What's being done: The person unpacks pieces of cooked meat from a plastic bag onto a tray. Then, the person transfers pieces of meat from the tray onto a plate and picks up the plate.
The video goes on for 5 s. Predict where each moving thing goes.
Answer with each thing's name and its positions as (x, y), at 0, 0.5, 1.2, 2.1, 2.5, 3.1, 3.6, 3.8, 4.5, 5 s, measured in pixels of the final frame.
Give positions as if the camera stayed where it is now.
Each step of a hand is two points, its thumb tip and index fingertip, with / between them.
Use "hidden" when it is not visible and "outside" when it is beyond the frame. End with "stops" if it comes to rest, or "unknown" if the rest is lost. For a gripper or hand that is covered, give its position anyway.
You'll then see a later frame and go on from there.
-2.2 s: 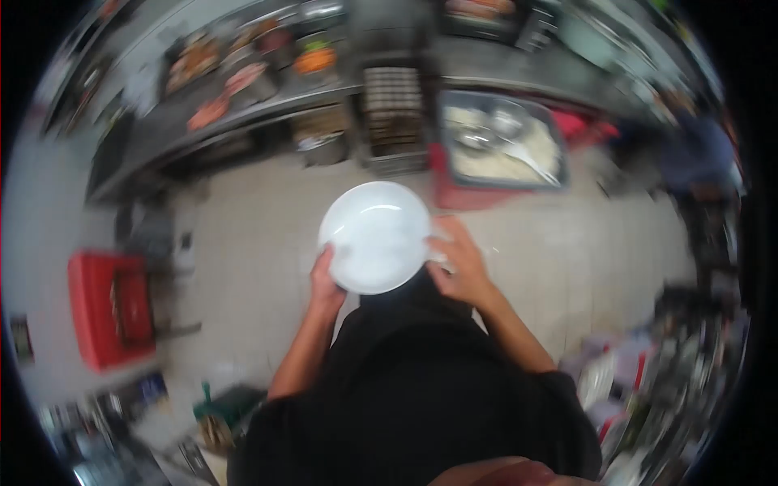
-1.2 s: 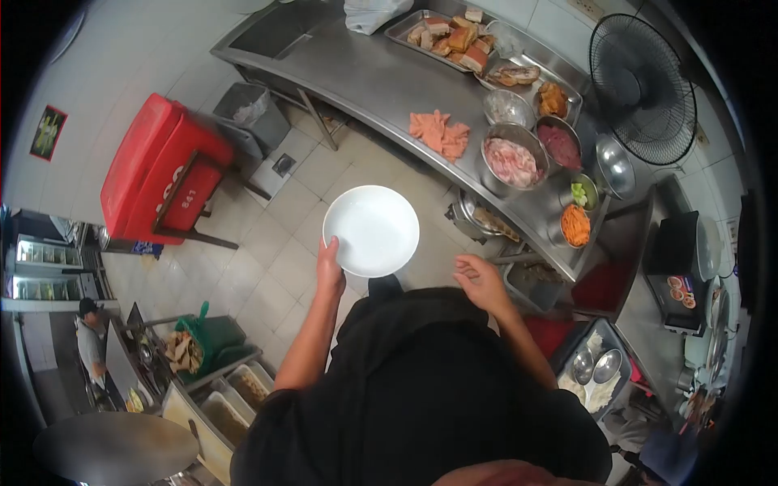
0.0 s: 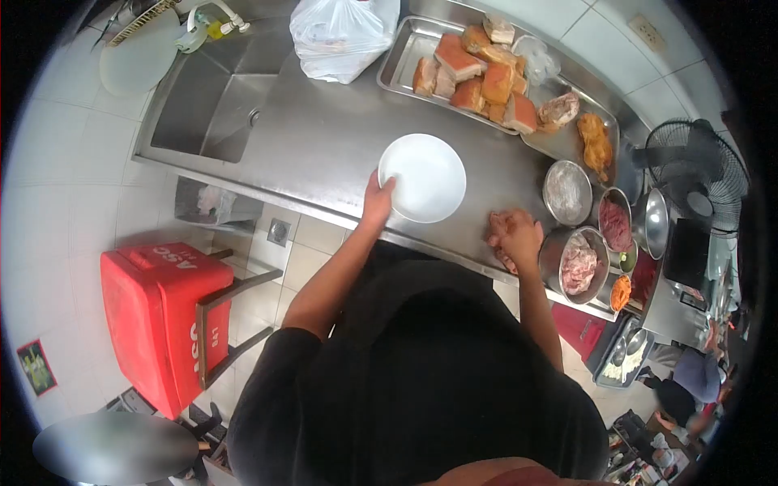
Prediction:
pink-orange cloth: (511, 239) (502, 213) stops
pork belly piece with reddish skin: (458, 57) (454, 53) (418, 156) stops
pork belly piece with reddish skin: (425, 75) (425, 75) (425, 75) (417, 69) (430, 80) (416, 187) stops
pork belly piece with pale layered side: (520, 113) (520, 113) (520, 113) (520, 113) (520, 113) (520, 113) (520, 113) (521, 109) (491, 152) (446, 161)
left hand: (393, 180)/(386, 168) (383, 169)/(371, 144) (318, 168)/(314, 151) stops
right hand: (502, 223)/(510, 209) (451, 63)/(466, 44) (415, 157)/(410, 129) (407, 73)/(429, 68) (442, 81)/(444, 77) (429, 182)/(436, 171) (470, 140)/(479, 134) (517, 105)/(534, 103) (506, 149)/(495, 146) (458, 165)/(461, 165)

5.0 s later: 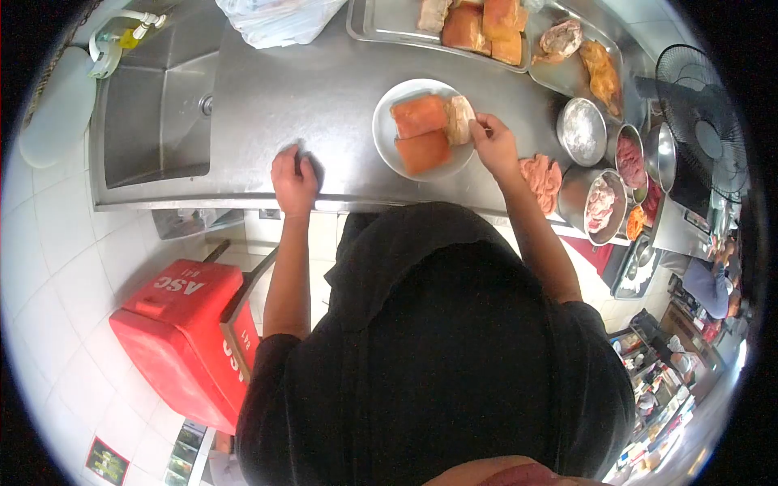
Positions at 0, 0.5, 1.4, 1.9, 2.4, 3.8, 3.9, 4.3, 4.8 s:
pork belly piece with pale layered side: (459, 120) (453, 125) (453, 125) (453, 125) (453, 125) (466, 120) (466, 121) (469, 109) (479, 124)
thick pork belly piece with white fat: (464, 29) (457, 26) (412, 88) (389, 123) (394, 120) stops
left hand: (306, 160)/(297, 147) (303, 161)/(294, 149) (300, 161)/(292, 148) (298, 163)/(290, 151) (300, 162)/(292, 151) (386, 159)/(370, 121) (396, 151)/(380, 111) (398, 144)/(383, 104) (400, 142)/(381, 103)
right hand: (473, 122)/(474, 118) (451, 31)/(485, 30) (408, 94)/(410, 62) (379, 145)/(393, 101) (391, 126)/(403, 91) (463, 122)/(477, 91) (463, 121)/(474, 87) (466, 125)/(474, 95) (459, 107)/(468, 100)

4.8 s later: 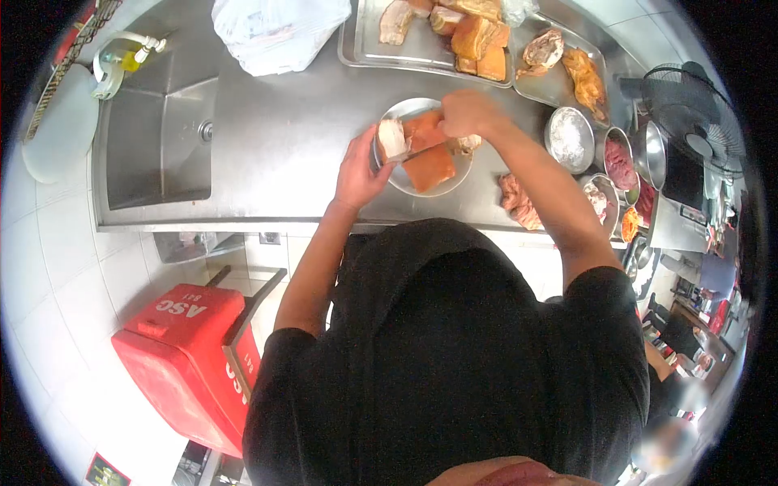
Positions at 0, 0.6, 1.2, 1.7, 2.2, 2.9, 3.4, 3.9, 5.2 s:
pork belly piece with pale layered side: (395, 23) (395, 23) (402, 29) (426, 111) (415, 116) (413, 111) (411, 116) (417, 108) (417, 108)
pork belly piece with orange skin: (473, 38) (473, 38) (473, 38) (473, 38) (473, 38) (473, 38) (473, 38) (473, 38) (523, 69)
left hand: (392, 163)/(373, 126) (361, 179)/(337, 148) (317, 197)/(296, 180) (320, 196)/(301, 180) (337, 190)/(320, 172) (384, 174)/(376, 154) (386, 171)/(371, 141) (375, 176)/(362, 146) (339, 191)/(331, 170)
right hand: (447, 126)/(455, 119) (464, 28)/(483, 24) (400, 19)/(414, 12) (427, 84)/(423, 77) (436, 131)/(408, 95) (436, 120)/(416, 101) (423, 129)/(400, 93) (441, 67)/(451, 30) (547, 80)/(529, 62)

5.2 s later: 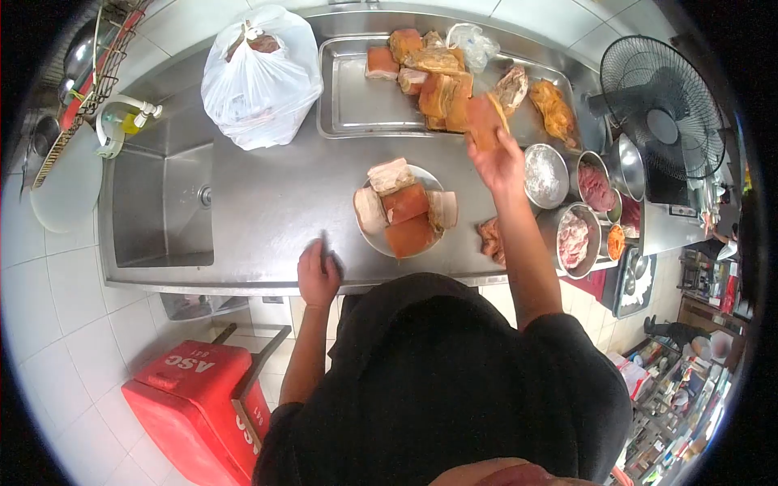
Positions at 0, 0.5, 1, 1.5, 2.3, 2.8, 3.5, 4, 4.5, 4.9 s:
pork belly piece with orange skin: (485, 120) (440, 243) (400, 213) stops
pork belly piece with yellow skin: (453, 58) (453, 58) (453, 58) (453, 58) (444, 54) (439, 51) (447, 42) (484, 76) (455, 198) (423, 207)
right hand: (503, 131)/(486, 115) (455, 244)/(437, 238) (403, 231)/(402, 230) (491, 108)/(492, 101) (446, 58)/(452, 55) (428, 62)/(434, 61) (441, 54)/(445, 52) (497, 79)/(482, 66) (455, 196)/(455, 174) (416, 220)/(429, 181)

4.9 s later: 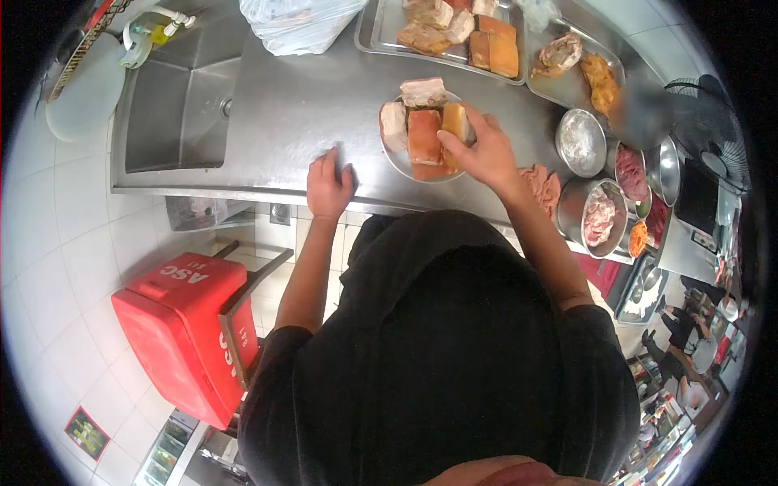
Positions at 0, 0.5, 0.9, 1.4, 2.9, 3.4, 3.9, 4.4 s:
white plate: (427, 136) (427, 136) (427, 136) (427, 136) (427, 136) (427, 136) (427, 136) (464, 180)
left hand: (347, 169)/(336, 149) (350, 168)/(338, 148) (350, 166)/(339, 147) (350, 161)/(339, 142) (342, 162)/(328, 146) (348, 164)/(335, 146) (391, 153)/(387, 138) (420, 174)/(428, 157)
right hand: (445, 136)/(466, 102) (435, 132)/(468, 97) (488, 83)/(519, 61) (487, 44)/(507, 31) (429, 51)/(432, 44) (503, 157)/(501, 149) (458, 154)/(453, 143) (481, 222)/(490, 199)

